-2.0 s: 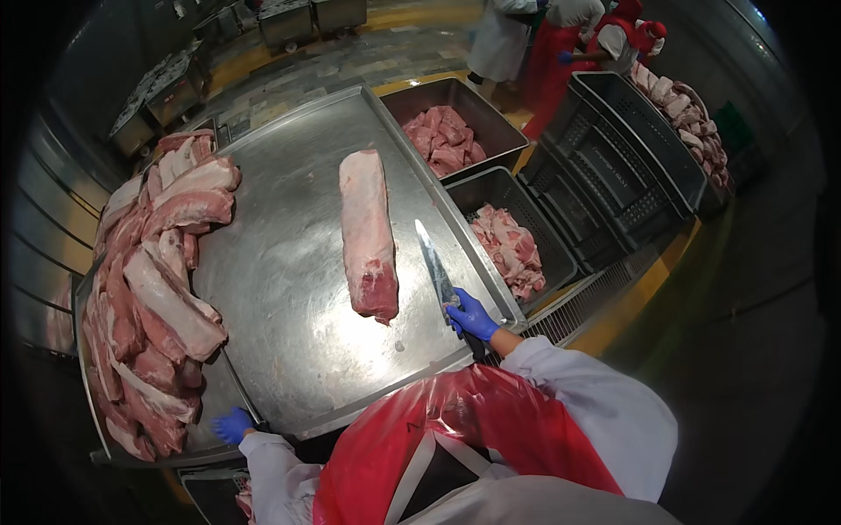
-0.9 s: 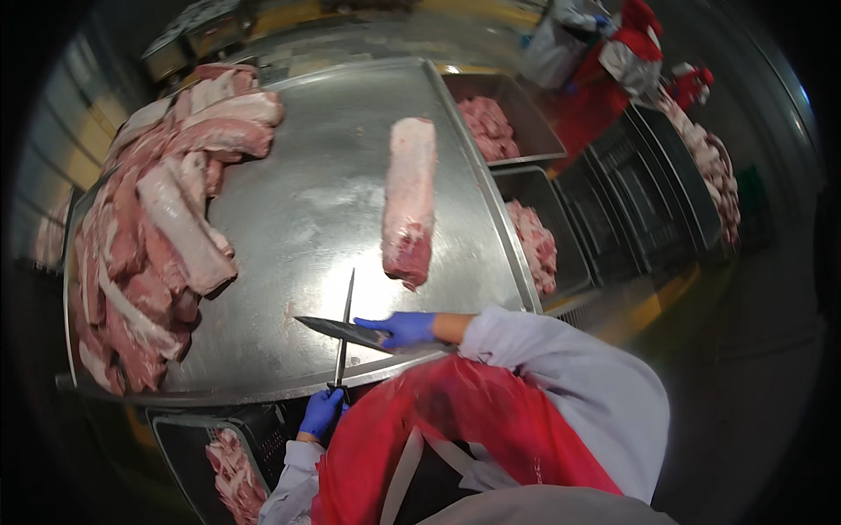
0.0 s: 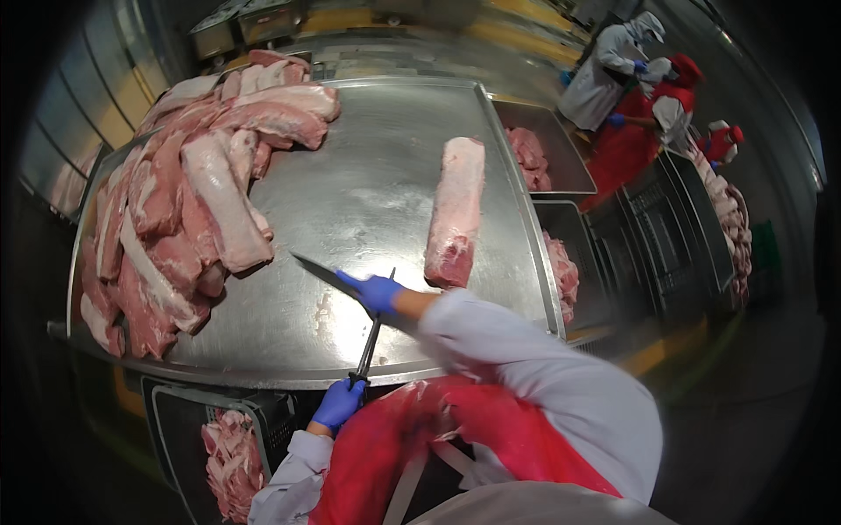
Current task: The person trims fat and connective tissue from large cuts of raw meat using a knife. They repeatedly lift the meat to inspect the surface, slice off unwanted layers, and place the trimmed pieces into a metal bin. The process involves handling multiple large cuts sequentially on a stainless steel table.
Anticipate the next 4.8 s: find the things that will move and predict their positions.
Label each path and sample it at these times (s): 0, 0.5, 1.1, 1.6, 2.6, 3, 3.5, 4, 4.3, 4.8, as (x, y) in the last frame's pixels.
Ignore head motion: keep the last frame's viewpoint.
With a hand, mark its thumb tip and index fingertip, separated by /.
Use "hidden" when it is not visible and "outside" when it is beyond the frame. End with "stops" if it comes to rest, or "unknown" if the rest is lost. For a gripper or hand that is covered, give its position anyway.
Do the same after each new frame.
large black-handled knife: (338, 281) (410, 284) (478, 329) (493, 299) (514, 274) (504, 218) (470, 189) (471, 202) (473, 206) (471, 211)
black-handled honing steel: (373, 336) (330, 273) (385, 273) (308, 273) hidden hidden hidden (288, 268) stops
long pork loin: (455, 213) (455, 213) (455, 213) (455, 213) (420, 207) (439, 217) (438, 217) (434, 224) stops
left hand: (364, 381)/(366, 389) (338, 353)/(347, 361) (356, 349)/(355, 339) (308, 309)/(303, 307) (426, 160)/(417, 158) (452, 175)/(439, 147) (452, 172)/(450, 149) (450, 173)/(450, 151) (455, 171)/(453, 150) (448, 220)/(443, 188)
right hand: (363, 301)/(347, 275) (427, 305)/(412, 282) (491, 337)/(490, 336) (503, 317)/(495, 327) (515, 277)/(511, 281) (502, 216)/(500, 217) (472, 160)/(477, 147) (462, 170)/(462, 158) (463, 179)/(463, 168) (471, 212)/(472, 191)

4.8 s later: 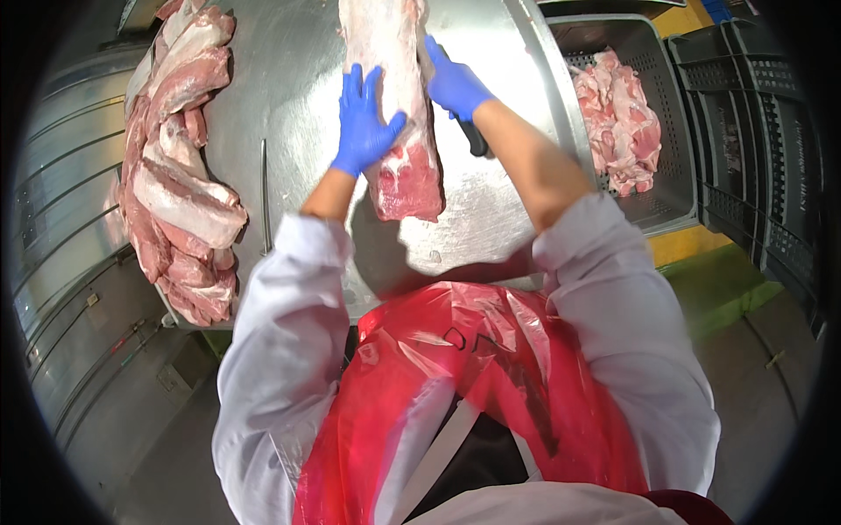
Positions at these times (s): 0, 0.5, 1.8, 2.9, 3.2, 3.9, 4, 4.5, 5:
large black-handled knife: (435, 72) (449, 222) (583, 143) (437, 312) (375, 151) (347, 70) (336, 73) (329, 102) (481, 167)
long pork loin: (397, 102) (404, 124) (361, 142) (361, 142) (361, 142) (379, 135) (383, 132) (365, 140) (395, 158)
long thin meat strip: hidden hidden (409, 131) (230, 429) (273, 475) hidden hidden hidden hidden
left hand: (401, 101)/(374, 57) (410, 118)/(383, 75) (404, 184)/(401, 168) (204, 454)/(189, 432) (255, 487)/(249, 476) (379, 251)/(334, 225) (387, 244)/(346, 213) (355, 256)/(329, 223) (353, 135)/(338, 136)
right hand: (431, 79)/(430, 37) (460, 235)/(457, 188) (588, 195)/(597, 142) (465, 297)/(421, 293) (411, 174)/(378, 135) (356, 81)/(332, 56) (345, 84)/(323, 58) (365, 122)/(331, 87) (495, 214)/(498, 152)

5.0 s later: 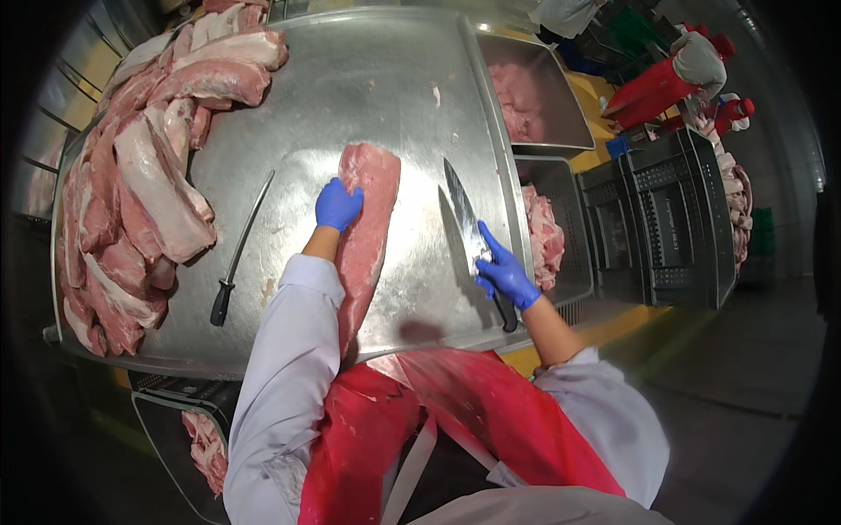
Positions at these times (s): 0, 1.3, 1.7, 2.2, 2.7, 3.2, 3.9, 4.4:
large black-handled knife: (470, 236) (357, 211) (352, 239) (310, 253) (346, 169) (455, 225) (388, 170) (429, 259)
long pork loin: (364, 236) (349, 256) (344, 262) (346, 253) (356, 243) (384, 212) (406, 203) (406, 203)
small meat trimming: hidden (341, 184) (315, 187) (180, 450) hidden hidden hidden hidden
left hand: (363, 194)/(344, 192) (338, 182)/(333, 188) (307, 180)/(305, 183) (170, 469)/(173, 464) (339, 337)/(317, 303) (348, 227)/(334, 198) (347, 284)/(333, 265) (332, 211)/(323, 209)
right hand: (477, 269)/(482, 229) (386, 227)/(357, 196) (383, 251)/(352, 226) (341, 256)/(302, 232) (372, 184)/(350, 155) (452, 242)/(465, 207) (400, 179)/(385, 151) (447, 277)/(432, 239)

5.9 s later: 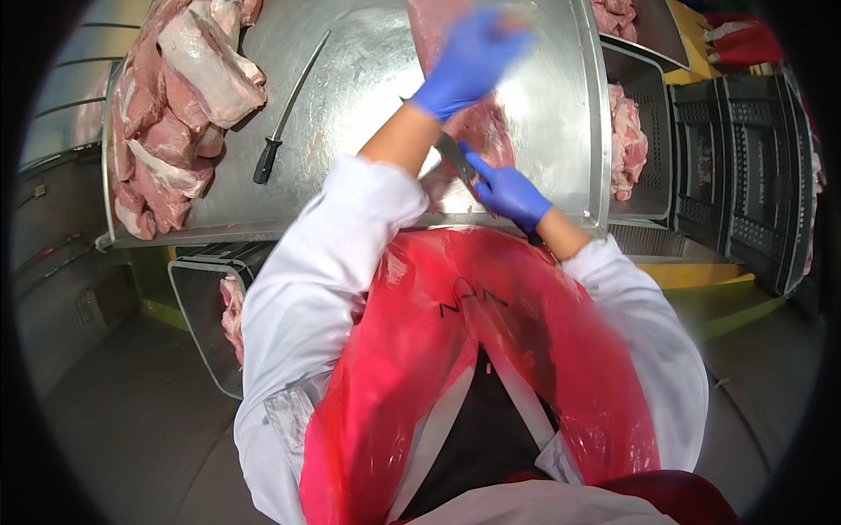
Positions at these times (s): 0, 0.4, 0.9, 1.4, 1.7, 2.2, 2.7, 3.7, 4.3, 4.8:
large black-handled knife: (457, 157) (621, 174) (619, 161) (636, 79) (643, 120) (626, 157) (609, 145) (545, 100) (554, 170) (520, 101)
long pork loin: (476, 112) (452, 83) (472, 88) (409, 76) (487, 122) (480, 99) (474, 93) (491, 100) (476, 105) (471, 101)
small meat trimming: (513, 24) (596, 93) (596, 93) hidden hidden hidden hidden hidden hidden hidden
small meat trimming: hidden hidden hidden hidden hidden hidden hidden (545, 61) (468, 65) hidden
left hand: (525, 54)/(525, 38) (433, 87)/(469, 68) (485, 87)/(477, 75) (413, 82)/(370, 79) (473, 137)/(506, 102) (499, 125)/(502, 88) (549, 100)/(545, 97) (541, 55)/(535, 55) (463, 42)/(457, 35) (485, 87)/(495, 73)
right hand: (480, 183)/(471, 143) (611, 208)/(632, 180) (608, 189)/(628, 162) (621, 84)/(645, 79) (628, 130)/(651, 118) (611, 181)/(637, 162) (598, 165)/(622, 142) (541, 117)/(555, 86) (553, 200)/(565, 162) (532, 138)/(536, 101)

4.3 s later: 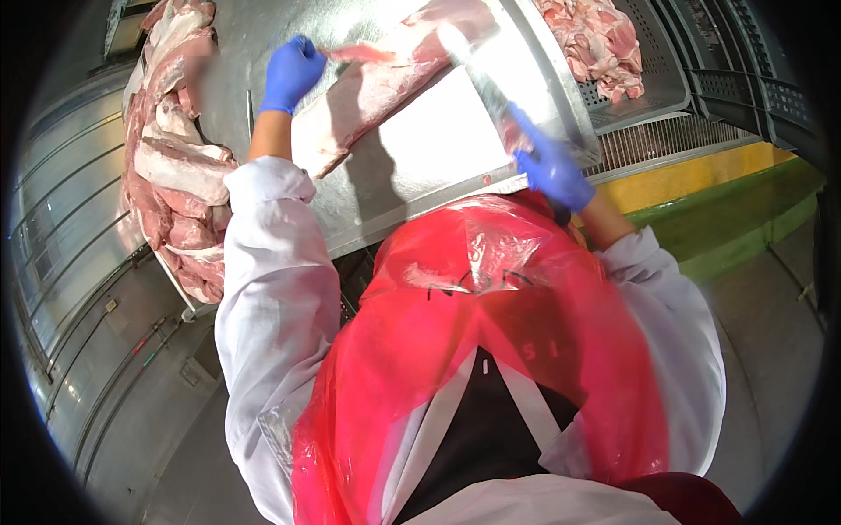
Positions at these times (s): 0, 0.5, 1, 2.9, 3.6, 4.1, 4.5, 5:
large black-handled knife: (499, 112) (424, 57) (444, 94) (341, 169) (310, 150) (359, 18) (365, 80) (341, 141)
long pork loin: (388, 85) (383, 83) (380, 82) (369, 17) stops
long flat strip of fat and meat: hidden hidden hidden hidden (184, 228) (291, 187) (350, 137) (324, 166)
left hand: (334, 38)/(326, 36) (386, 63)/(388, 43) (382, 35)/(382, 29) unknown
right hand: (514, 146)/(510, 96) (460, 87)/(443, 46) (459, 109)/(439, 69) (346, 176)/(331, 140) (330, 158)/(308, 136) (369, 26)/outside (396, 107)/(384, 77) (366, 146)/(347, 134)

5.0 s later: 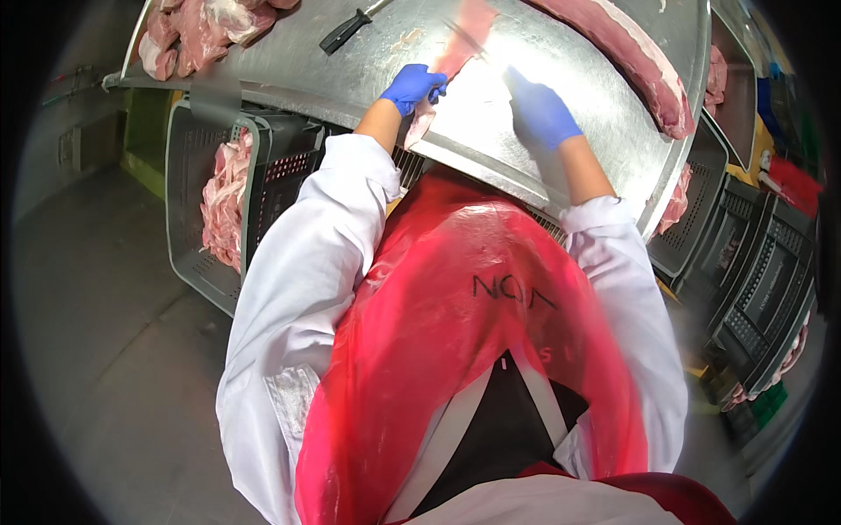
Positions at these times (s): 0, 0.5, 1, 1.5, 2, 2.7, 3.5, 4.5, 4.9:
large black-handled knife: (499, 68) (462, 64) (525, 82) (602, 92) (619, 186) (688, 246) outside (627, 133) (636, 193)
long pork loin: (623, 46) (623, 46) (623, 46) (623, 46) (623, 46) (623, 46) (623, 46) (563, 74) (583, 75)
long flat strip of fat and meat: (449, 63) (453, 78) (437, 84) (441, 97) (566, 43) hidden hidden hidden hidden
small lean meat slice: hidden hidden (480, 47) (556, 37) (614, 148) (574, 140) hidden hidden hidden
left hand: (447, 80)/(445, 84) (459, 92)/(459, 102) (416, 90)/(415, 91) (422, 104)/(421, 104) (567, 49)/(573, 50) (572, 152)/(585, 139) (201, 151)/(195, 151) (529, 78)/(540, 50) (607, 93)/(603, 66)
right hand: (514, 94)/(507, 70) (490, 93)/(481, 67) (541, 106)/(533, 80) (608, 113)/(610, 90) (635, 214)/(621, 203) (677, 248)/(695, 242) (551, 7)/(551, 6) (623, 135)/(646, 119) (623, 206)/(648, 186)

